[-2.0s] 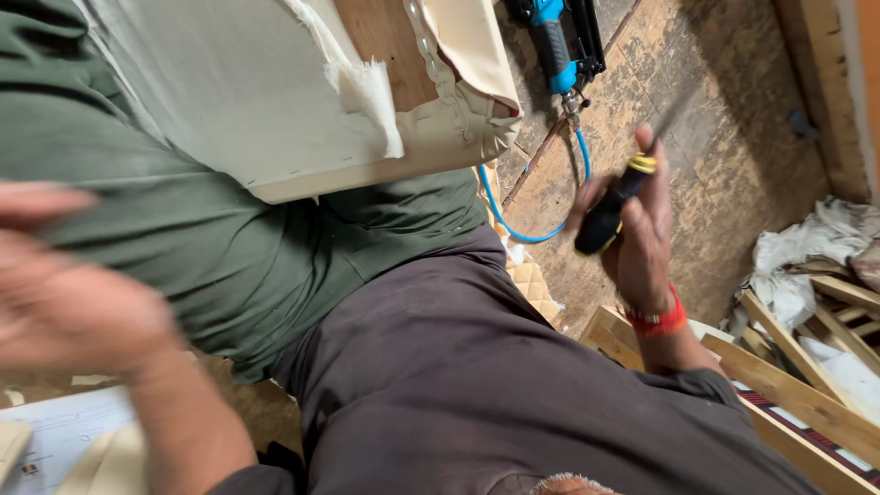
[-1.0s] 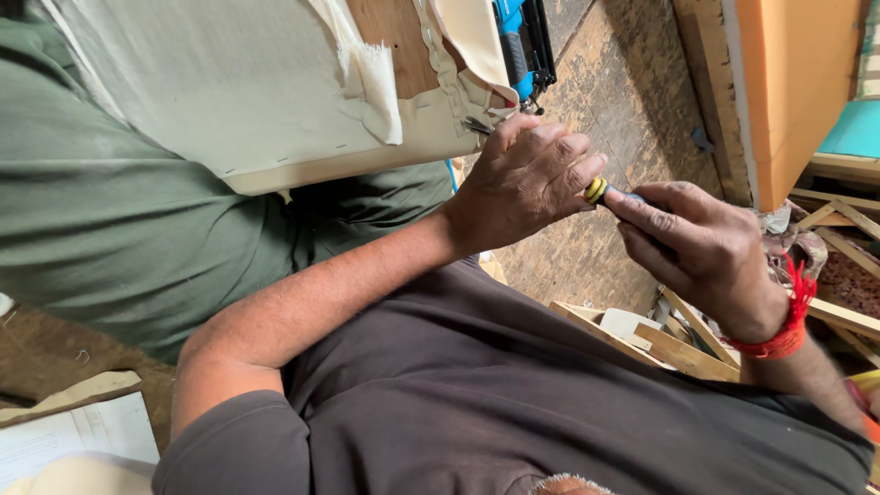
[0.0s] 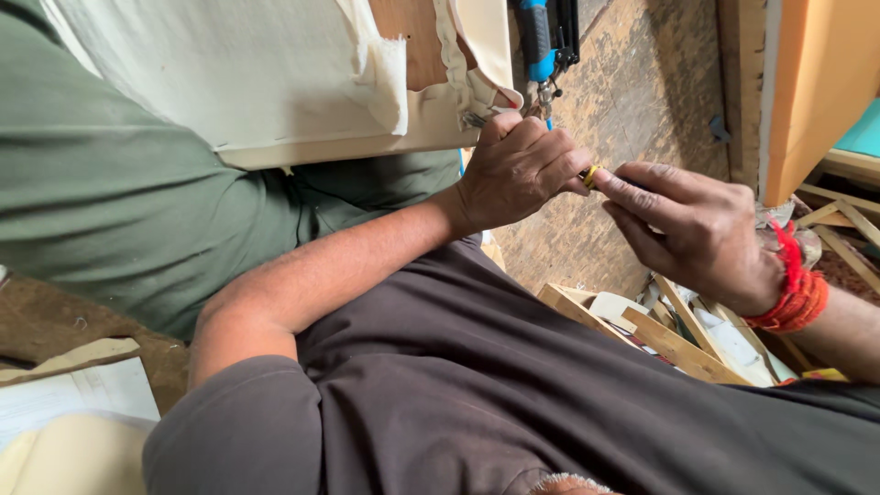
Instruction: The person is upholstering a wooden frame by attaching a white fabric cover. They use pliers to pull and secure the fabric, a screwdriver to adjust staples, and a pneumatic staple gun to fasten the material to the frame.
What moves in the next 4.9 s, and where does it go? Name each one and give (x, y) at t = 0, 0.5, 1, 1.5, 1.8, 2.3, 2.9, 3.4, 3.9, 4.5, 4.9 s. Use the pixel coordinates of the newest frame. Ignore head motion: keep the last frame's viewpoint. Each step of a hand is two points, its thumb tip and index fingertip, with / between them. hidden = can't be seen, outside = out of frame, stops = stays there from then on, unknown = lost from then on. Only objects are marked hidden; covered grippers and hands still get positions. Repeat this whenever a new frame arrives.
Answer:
staple remover with black and yellow handle: (587, 175) (585, 159) (563, 174) (557, 180) (556, 178) (558, 171) (553, 166) (543, 152) (572, 152) (577, 160) (569, 151)
wooden panel covered in white fabric: (296, 69) (296, 69) (296, 69) (296, 69) (296, 69) (296, 69) (296, 69) (296, 69) (283, 54) (273, 56) (275, 66)
left hand: (589, 188)/(584, 156) (594, 180)/(583, 145) (557, 181)/(558, 158) (553, 185)/(555, 163) (545, 179)/(553, 158) (551, 172)/(553, 152) (539, 164)/(548, 146) (525, 193)/(538, 183) (456, 151)/(450, 126) (585, 183)/(587, 112) (582, 169)/(560, 136)
right hand: (602, 207)/(594, 178) (623, 195)/(590, 175) (581, 207)/(566, 155) (573, 208)/(585, 199) (566, 192)/(580, 190) (570, 179)/(579, 198) (567, 172)/(565, 181) (554, 168)/(546, 165) (600, 193)/(603, 149) (601, 199)/(592, 156) (610, 194)/(578, 153)

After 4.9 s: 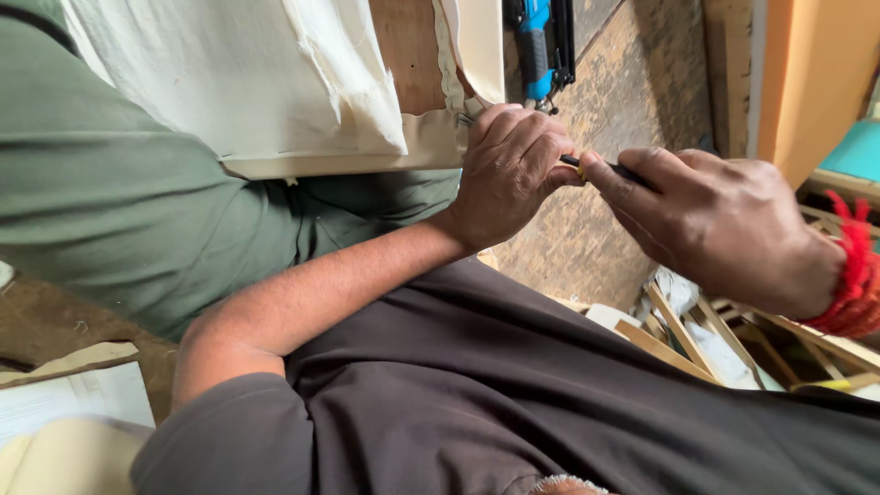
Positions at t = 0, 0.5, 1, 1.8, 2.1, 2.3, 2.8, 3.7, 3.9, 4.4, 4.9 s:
staple remover with black and yellow handle: (575, 162) (564, 187) (546, 188) (542, 161) (554, 161) (558, 162) (604, 141) (602, 136) (600, 146) (575, 149) (570, 141)
wooden panel covered in white fabric: (291, 77) (290, 76) (290, 71) (345, 26) (345, 26) (345, 26) (345, 26) outside outside (353, 5) (357, 8)
narrow strip of white fabric: hidden hidden hidden (487, 159) (446, 114) (456, 106) (416, 93) hidden hidden (479, 125) (483, 123)
left hand: (587, 180)/(565, 148) (562, 198)/(558, 152) (539, 194)/(560, 142) (472, 156)/(484, 148) (459, 114)/(445, 102) (439, 91)/(435, 43) (420, 90)/(427, 89) (488, 127)/(465, 142) (488, 130)/(465, 147) stops
right hand: (614, 206)/(584, 165) (578, 206)/(570, 180) (557, 189)/(547, 212) (552, 162)/(534, 197) (576, 174)/(551, 199) (573, 175)/(554, 195) (608, 190)/(601, 140) (604, 193)/(590, 147) (591, 192)/(581, 148) (578, 183)/(574, 155) (573, 164)/(582, 195)

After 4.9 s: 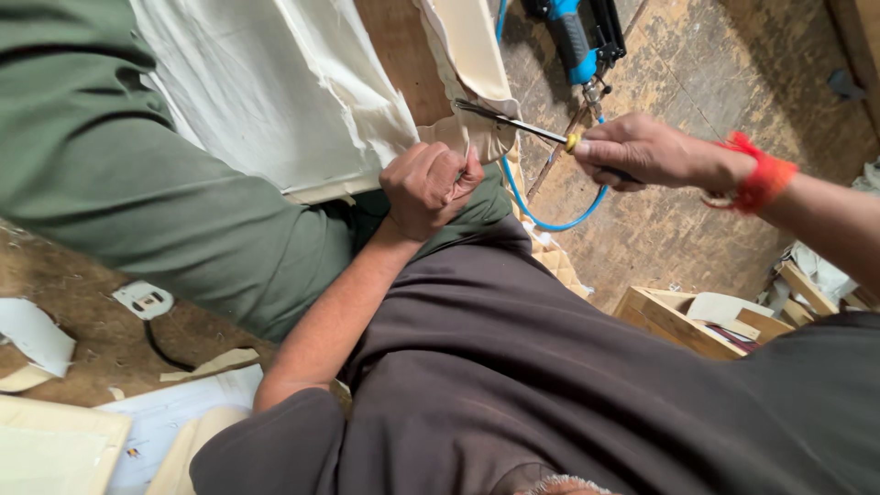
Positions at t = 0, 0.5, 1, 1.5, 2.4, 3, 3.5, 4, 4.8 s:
staple remover with black and yellow handle: (555, 138) (563, 120) (552, 128) (557, 140) (569, 127) (533, 131) (533, 131) (533, 131) hidden
large brass-handled scissors: hidden hidden hidden hidden outside outside outside (540, 210) (549, 167)
wooden panel covered in white fabric: (327, 85) (334, 89) (326, 64) stops
narrow strip of white fabric: (466, 143) (469, 149) (465, 140) (413, 93) (433, 96) (435, 104) (430, 105) (413, 86) (426, 139)
left hand: (471, 151)/(451, 176) (473, 151)/(453, 174) (470, 154)/(449, 168) (374, 62)/(394, 93) (404, 64)/(411, 52) (399, 99)/(406, 82) (409, 114)/(406, 103) (378, 88)/(384, 88) (406, 156)/(416, 138)
right hand: (578, 152)/(599, 180) (584, 142)/(610, 137) (574, 125)/(574, 167) (580, 173)/(581, 177) (561, 150)/(572, 139) unknown

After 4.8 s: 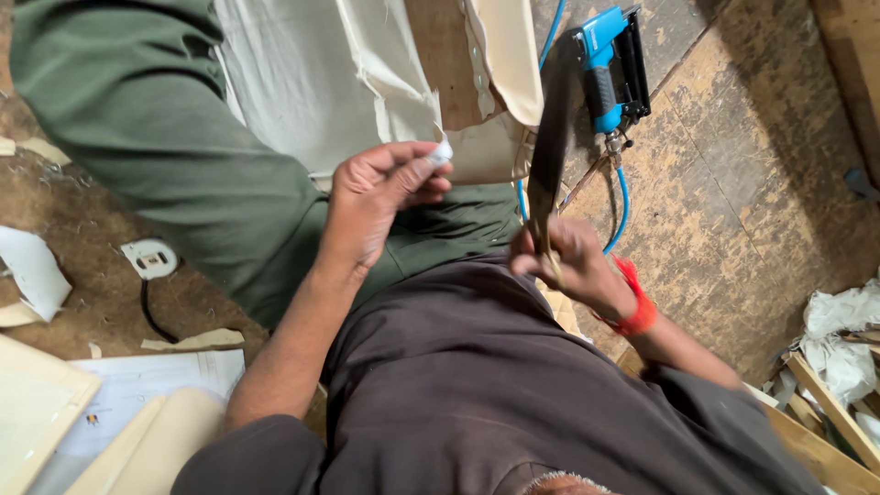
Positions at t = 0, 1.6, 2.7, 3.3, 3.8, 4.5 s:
large brass-handled scissors: (546, 172) (315, 233) outside (642, 124) (577, 102) (628, 18)
wooden panel covered in white fabric: (378, 83) (378, 83) (378, 83) (378, 83) (363, 55) (363, 63)
narrow strip of white fabric: (441, 151) (436, 194) (357, 245) (96, 164) hidden hidden
left hand: (421, 163)/(432, 149) (407, 177)/(412, 182) (103, 247)/(22, 174) (156, 148)/(136, 152) (485, 85)/(472, 66) (476, 79)/(474, 74)
right hand: (514, 276)/(532, 257) (446, 211)/(474, 202) (384, 247)/(392, 241) (517, 230)/(532, 224) (527, 161)/(529, 167) (523, 148)/(544, 117)

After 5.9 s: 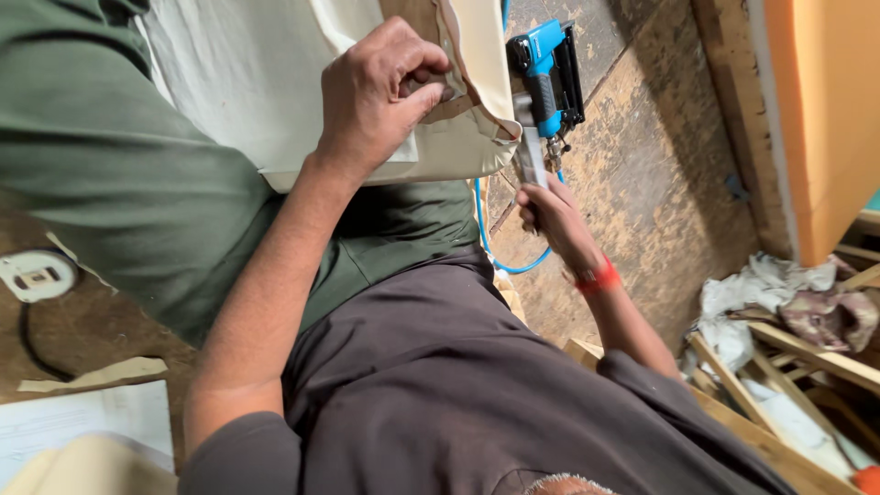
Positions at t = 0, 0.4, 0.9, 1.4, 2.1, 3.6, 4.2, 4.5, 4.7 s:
steel pincers: (531, 158) (521, 171) (628, 175) (523, 181) (538, 153) hidden hidden hidden hidden
wooden panel covered in white fabric: (323, 83) (336, 90) (332, 91) (340, 79) (334, 36) (326, 63) (335, 86) (337, 45) (328, 41)
left hand: (441, 86)/(438, 72) (423, 54)/(420, 46) (413, 38)/(407, 41) (416, 35)/(411, 37) (466, 92)/(456, 72) (449, 138)/(462, 90) (413, 136)/(407, 121) (423, 129)/(420, 113) (424, 135)/(419, 115)
right hand: (527, 186)/(520, 179) (551, 245)/(528, 207) (559, 266)/(543, 201) (534, 240)/(521, 193) (532, 192)/(553, 174) (516, 118)/(518, 111) (516, 110)/(515, 107) (534, 111)/(526, 102) (539, 113)/(526, 103)

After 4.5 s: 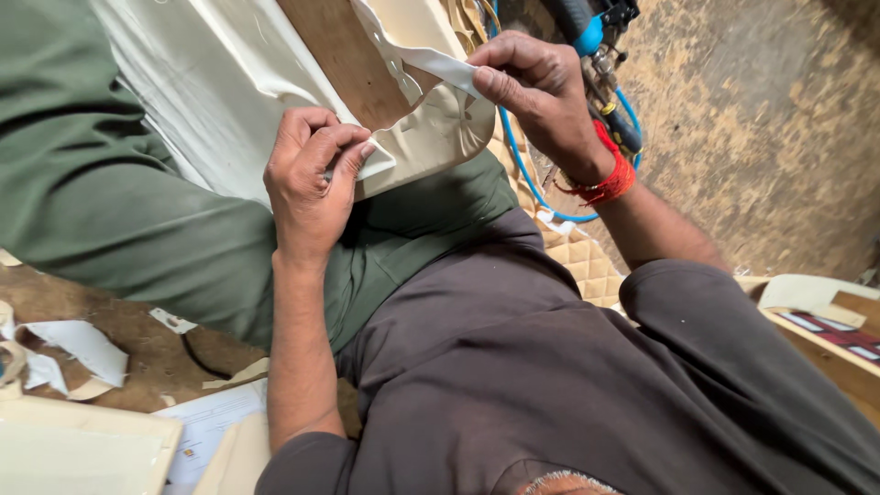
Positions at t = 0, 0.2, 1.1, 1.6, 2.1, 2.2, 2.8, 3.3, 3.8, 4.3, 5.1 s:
wooden panel covered in white fabric: (296, 85) (290, 86) (302, 64) (316, 55) (303, 55) (308, 57) (311, 75) (311, 84) (312, 88) (316, 85) (278, 111)
left hand: (370, 145)/(358, 133) (376, 150)/(361, 135) (447, 123)/(442, 124) (492, 107)/(463, 144) (486, 121)/(464, 94) (491, 124)/(475, 68) (489, 56)/(476, 43) (476, 116)/(453, 92) (486, 109)/(455, 89) (460, 137)/(451, 103) (458, 92)/(439, 72)
right hand: (477, 79)/(469, 71) (482, 79)/(467, 73) (492, 115)/(493, 102) (535, 112)/(508, 119) (489, 56)/(441, 35) (500, 66)/(450, 27) (497, 76)/(496, 66) (494, 75)/(495, 59) (490, 77)/(491, 62) (494, 76)/(492, 58) (510, 166)/(521, 149)

